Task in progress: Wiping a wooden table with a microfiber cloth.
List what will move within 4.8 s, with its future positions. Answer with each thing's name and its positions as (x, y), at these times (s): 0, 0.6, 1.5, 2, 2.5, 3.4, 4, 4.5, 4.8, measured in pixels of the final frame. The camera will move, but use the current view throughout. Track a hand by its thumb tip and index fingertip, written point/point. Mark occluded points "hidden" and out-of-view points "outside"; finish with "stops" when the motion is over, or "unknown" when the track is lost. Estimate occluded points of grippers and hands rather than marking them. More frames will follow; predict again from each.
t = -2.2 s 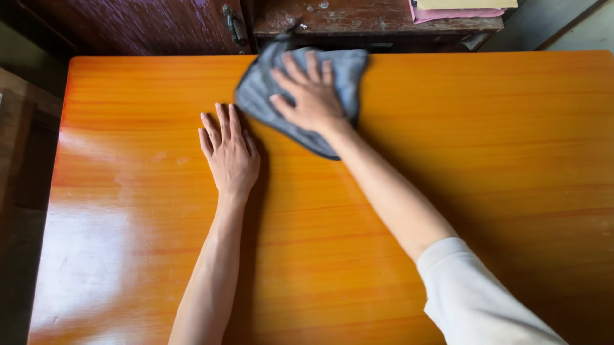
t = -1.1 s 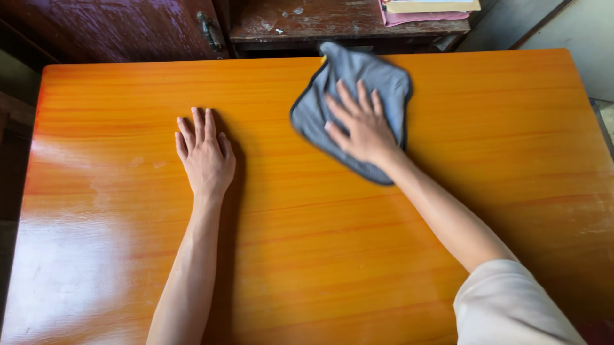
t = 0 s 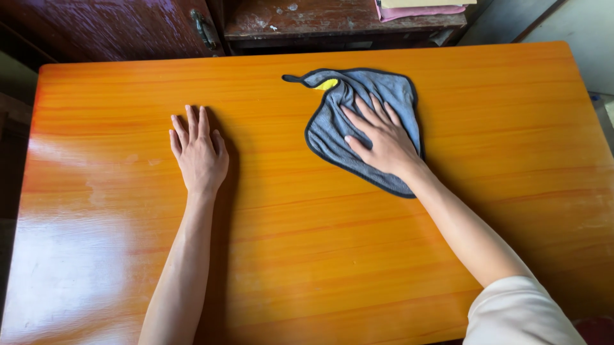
gray microfiber cloth: (367, 125) (405, 107) (371, 188) (399, 137) (350, 204) (330, 220) (351, 158) (325, 250) (331, 239)
right hand: (347, 140)/(345, 109) (378, 113)/(383, 82) (355, 215)/(342, 183) (374, 159)/(373, 130) (337, 240)/(318, 210) (323, 265)/(300, 239) (331, 181)/(322, 151) (328, 299)/(301, 274) (329, 278)/(304, 252)

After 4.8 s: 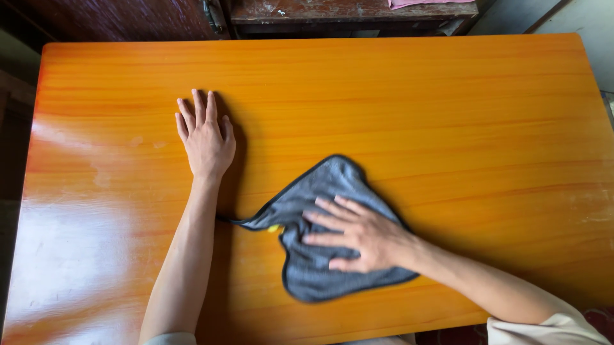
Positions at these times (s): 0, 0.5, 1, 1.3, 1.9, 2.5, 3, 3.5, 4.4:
gray microfiber cloth: (334, 230) (360, 164) (343, 193) (354, 161) (324, 246) (364, 136) (303, 193) (275, 62) (309, 165)
left hand: (225, 119)/(209, 92) (225, 119)/(209, 92) (226, 119)/(210, 92) (226, 119)/(210, 92) (226, 119)/(209, 92) (226, 118)/(209, 91) (227, 119)/(208, 91) (230, 120)/(205, 91) (312, 161)/(308, 123)
right hand: (330, 269)/(306, 242) (340, 193)/(329, 163) (332, 227)/(314, 198) (336, 185)/(324, 154) (327, 291)/(298, 267) (339, 158)/(337, 127) (292, 227)/(270, 201) (249, 59)/(249, 28) (313, 199)/(303, 181)

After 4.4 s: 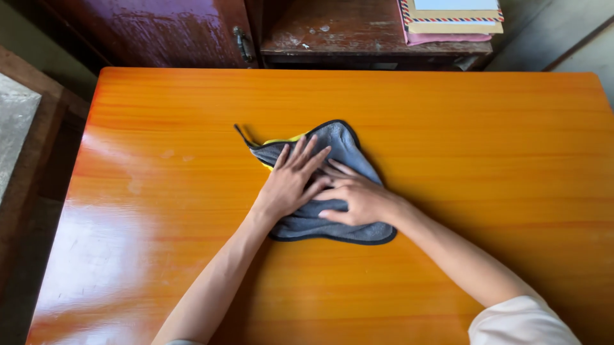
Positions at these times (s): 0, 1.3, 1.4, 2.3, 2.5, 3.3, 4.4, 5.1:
gray microfiber cloth: (324, 186) (324, 189) (324, 189) (308, 179) (320, 186) (256, 149) (283, 203) (348, 299)
left hand: (328, 182)/(327, 147) (335, 213)/(347, 171) (342, 207)/(346, 168) (328, 197)/(332, 159) (338, 207)/(349, 170) (280, 155)/(266, 123) (304, 208)/(294, 172) (371, 328)/(371, 285)
right hand: (325, 219)/(317, 201) (366, 155)/(364, 124) (366, 154)/(363, 124) (364, 152)/(364, 123) stops

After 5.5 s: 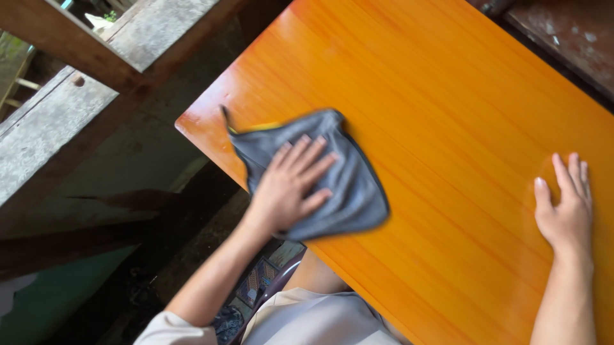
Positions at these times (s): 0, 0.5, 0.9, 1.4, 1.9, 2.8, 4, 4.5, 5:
gray microfiber cloth: (311, 176) (275, 134) (354, 228) (231, 116) (295, 171) (251, 117) (254, 124) (277, 146) (355, 9)
left hand: (328, 195)/(333, 156) (301, 141)/(295, 104) (375, 250)/(385, 209) (253, 117)/(241, 84) (314, 182)/(310, 141) (268, 120)/(258, 87) (274, 133)/(270, 95) (292, 159)/(302, 120) (371, 21)/outside

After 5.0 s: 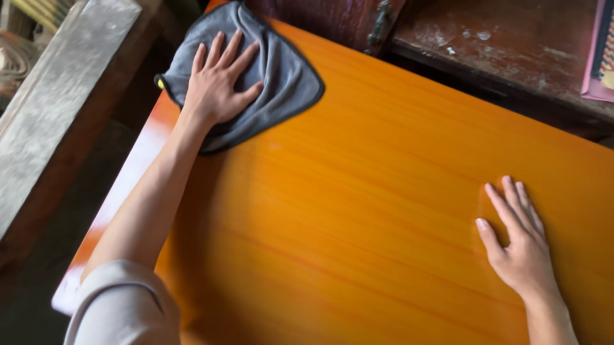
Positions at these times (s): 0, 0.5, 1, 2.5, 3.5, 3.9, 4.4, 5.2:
gray microfiber cloth: (240, 79) (229, 44) (291, 81) (381, 198) (400, 148) (382, 155) (327, 81) (308, 194)
left hand: (261, 86)/(257, 44) (258, 28)/outside (317, 93)/(314, 55) (390, 231)/(419, 197) (420, 169)/(432, 126) (395, 175)/(414, 135) (359, 75)/(352, 37) (321, 208)/(337, 171)

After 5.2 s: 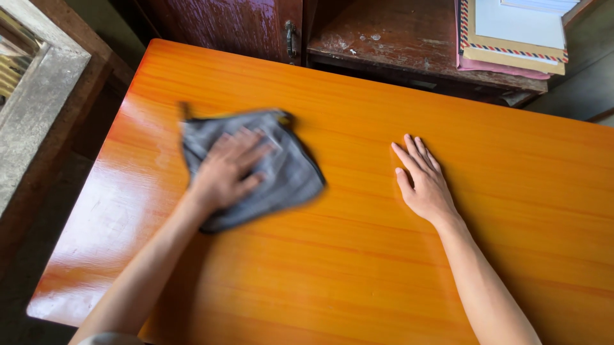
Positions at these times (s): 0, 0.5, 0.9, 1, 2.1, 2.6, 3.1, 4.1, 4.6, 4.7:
gray microfiber cloth: (249, 168) (268, 137) (337, 253) (337, 251) (334, 247) (251, 173) (342, 266) (262, 247) (333, 312) (306, 304)
left hand: (263, 178)/(270, 145) (292, 157)/(299, 126) (349, 285)/(373, 261) (348, 279)/(371, 253) (341, 285)/(369, 258) (276, 184)/(275, 148) (354, 308)/(382, 276) (289, 264)/(286, 224) (353, 338)/(356, 291) (326, 326)/(328, 280)

